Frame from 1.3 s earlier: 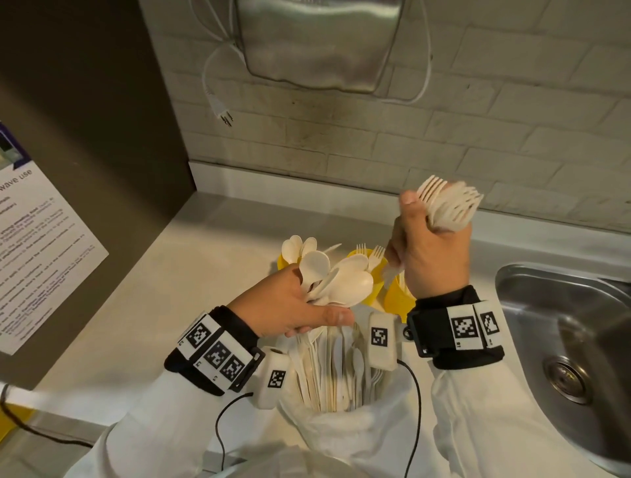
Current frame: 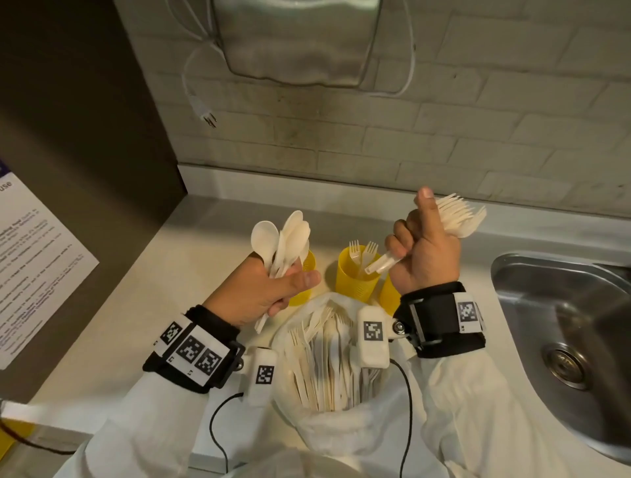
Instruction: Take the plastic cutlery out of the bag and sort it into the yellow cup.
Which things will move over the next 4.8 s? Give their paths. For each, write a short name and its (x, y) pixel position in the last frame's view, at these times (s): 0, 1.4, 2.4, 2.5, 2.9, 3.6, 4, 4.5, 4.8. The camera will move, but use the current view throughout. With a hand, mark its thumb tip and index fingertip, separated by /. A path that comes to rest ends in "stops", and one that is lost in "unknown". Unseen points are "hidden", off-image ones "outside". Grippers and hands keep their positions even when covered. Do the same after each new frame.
bunch of white plastic forks: (436, 231) (462, 257) (370, 237) (363, 244) (370, 250) stops
bunch of white plastic spoons: (279, 258) (362, 270) (320, 258) (322, 258) (329, 258) (371, 290) (373, 287) (373, 285) (379, 273)
left hand: (322, 272)/(290, 285) (399, 284)/(374, 297) (351, 254)/(339, 276) (352, 254)/(347, 277) (351, 251)/(363, 262) (401, 286)/(407, 307) (396, 273)/(403, 287) (392, 268)/(398, 282) (407, 272)/(401, 290)
right hand: (425, 191)/(423, 211) (416, 238)/(421, 252) (349, 238)/(355, 241) (344, 246)/(351, 248) (350, 241)/(364, 225) (396, 254)/(386, 261) (406, 262)/(392, 259) (399, 254)/(383, 257) (401, 246)/(396, 259)

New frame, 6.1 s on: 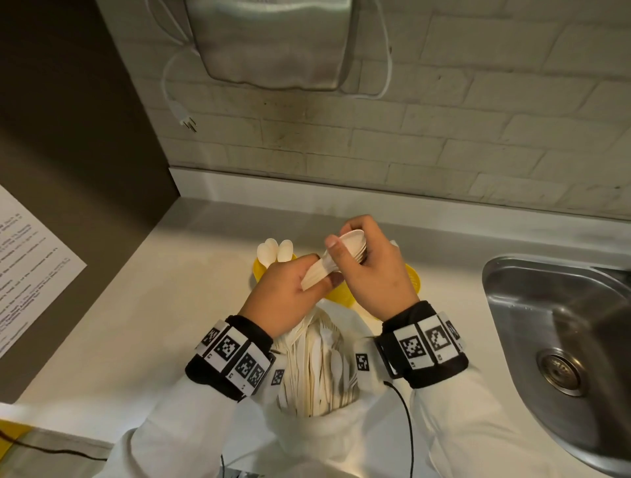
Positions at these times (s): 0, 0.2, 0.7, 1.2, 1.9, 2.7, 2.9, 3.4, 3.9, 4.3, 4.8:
bunch of white plastic spoons: (329, 261) (330, 259) (325, 238) (278, 254) (285, 254) stops
left hand: (339, 273)/(331, 282) (336, 273)/(332, 269) (294, 271)/(285, 256) (263, 289)/(264, 280) (272, 283)/(268, 275) (310, 375)/(297, 369) (306, 373)/(275, 367) (310, 359)/(295, 324) (301, 345)/(279, 320) (297, 332)/(285, 330) (317, 326)/(299, 315)
right hand: (330, 237)/(339, 237) (326, 237)/(340, 238) (332, 213)/(339, 216) (274, 231)/(275, 230) (289, 249)/(292, 241) (331, 362)/(339, 363) (323, 375)/(341, 380) (323, 374)/(338, 359) (325, 353)/(338, 348) (316, 363)/(334, 346) (322, 350)/(338, 336)

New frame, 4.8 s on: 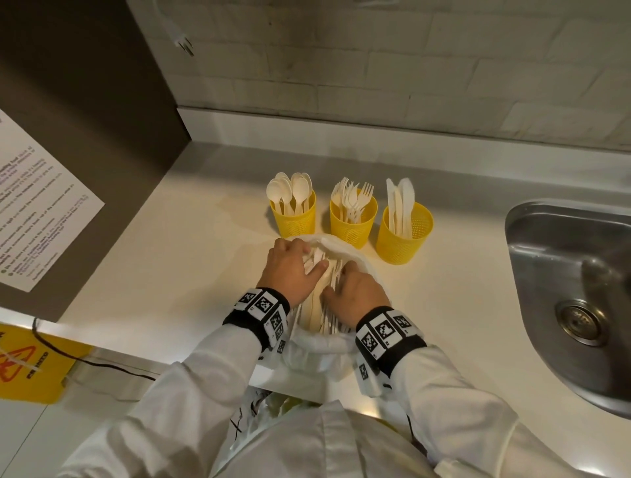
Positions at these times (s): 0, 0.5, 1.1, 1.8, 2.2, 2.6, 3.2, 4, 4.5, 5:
left hand: (324, 264)/(307, 254) (296, 304)/(287, 304) (328, 274)/(309, 262) (316, 267)/(317, 255) (321, 279)/(315, 259) (330, 290)/(319, 281) (327, 290)/(324, 284) (338, 292)/(343, 276) (343, 299)/(347, 275) (340, 270)/(339, 263)
right hand: (328, 287)/(345, 275) (332, 285)/(345, 276) (334, 283)/(348, 279) (330, 284)/(337, 281) (331, 270)/(341, 267) (330, 278)/(341, 269) (339, 274)/(337, 273) (341, 271)/(333, 276) (346, 280)/(341, 286) (340, 301)/(340, 292)

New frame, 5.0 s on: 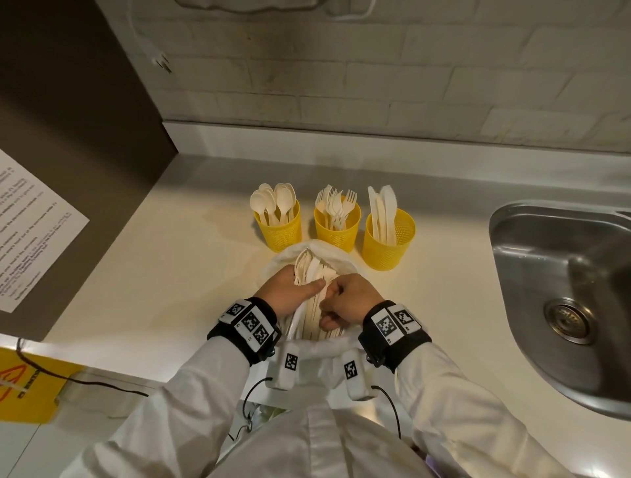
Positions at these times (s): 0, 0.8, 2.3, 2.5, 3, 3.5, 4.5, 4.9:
bunch of mixed white plastic cutlery: (307, 286) (309, 292) (305, 209) (315, 201) (310, 200) (317, 211) (256, 213) (257, 226)
left hand: (325, 279)/(324, 272) (322, 310)/(324, 301) (324, 214)/(322, 193) (336, 204)/(333, 183) (338, 217)/(332, 196) (348, 229)/(338, 207) (289, 239)/(293, 239) (279, 254)/(275, 258)
right hand: (325, 310)/(325, 301) (345, 260)/(345, 261) (332, 234)/(311, 261) (327, 232)/(304, 244) (326, 217)/(302, 207) (331, 221)/(306, 208) (283, 191)/(282, 171) (278, 178)/(273, 175)

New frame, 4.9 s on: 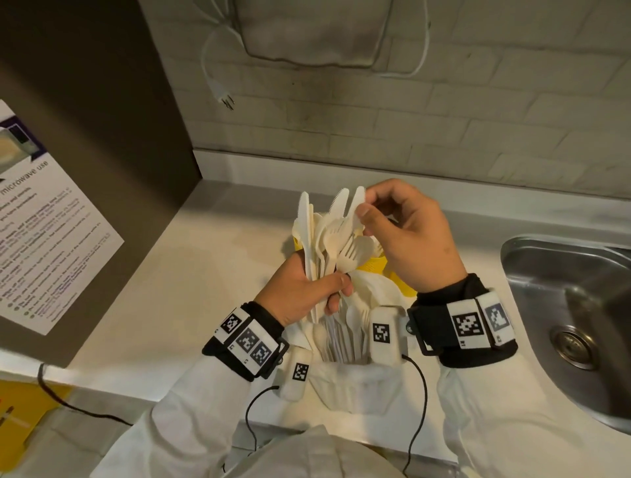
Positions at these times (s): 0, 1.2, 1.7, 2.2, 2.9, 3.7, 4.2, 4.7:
bunch of mixed white plastic cutlery: (325, 251) (298, 242) (304, 246) (304, 246) (305, 238) (308, 239) (309, 237) (304, 233)
bunch of white plastic knives: (355, 210) (342, 193) (354, 198) (417, 208) (349, 184) (355, 195) (397, 197) (348, 190)
left hand: (345, 277)/(344, 281) (317, 269)/(307, 277) (320, 272)/(314, 272) (320, 268)/(310, 260) (317, 257)/(313, 244) (321, 257)/(318, 232) (318, 259)/(317, 241) (308, 248)/(290, 231)
right hand: (361, 208)/(359, 206) (325, 201)/(324, 206) (342, 185)/(335, 202) (432, 174)/(426, 176) (317, 199)/(319, 203) (329, 193)/(329, 206) (412, 161)/(397, 164) (316, 207)/(335, 221)

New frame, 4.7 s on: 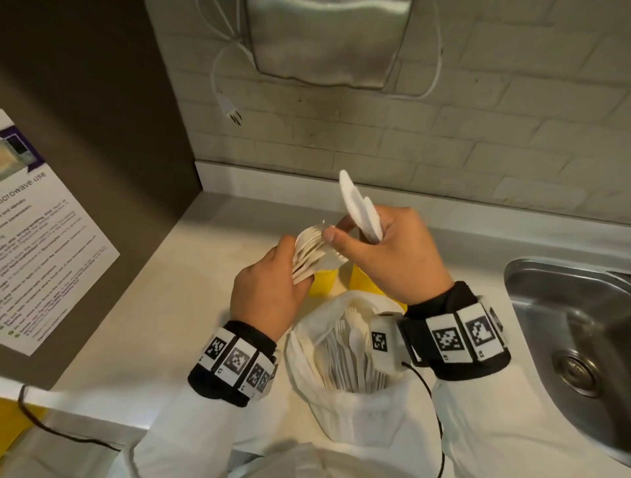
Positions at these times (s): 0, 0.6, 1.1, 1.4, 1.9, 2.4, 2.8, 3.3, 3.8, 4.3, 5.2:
bunch of mixed white plastic cutlery: (311, 254) (307, 251) (297, 252) (295, 253) (295, 257) (295, 262) (295, 272) (291, 276) (290, 276) (306, 280) (323, 278)
bunch of white plastic knives: (362, 215) (366, 202) (442, 197) (424, 229) (435, 233) (445, 217) (389, 239) (345, 260) (384, 251) (476, 234) (436, 250)
left hand: (315, 271)/(297, 252) (309, 264)/(287, 248) (311, 268)/(304, 239) (319, 281)/(310, 273) unknown
right hand: (328, 232)/(347, 246) (344, 213)/(350, 230) (422, 180)/(416, 189) (425, 207)/(410, 202) (422, 194)/(433, 213) (452, 178)/(426, 201) (344, 214)/(342, 228) (319, 237)/(313, 267) (360, 230)/(351, 259) (454, 221)/(446, 252) (376, 259)/(371, 258)

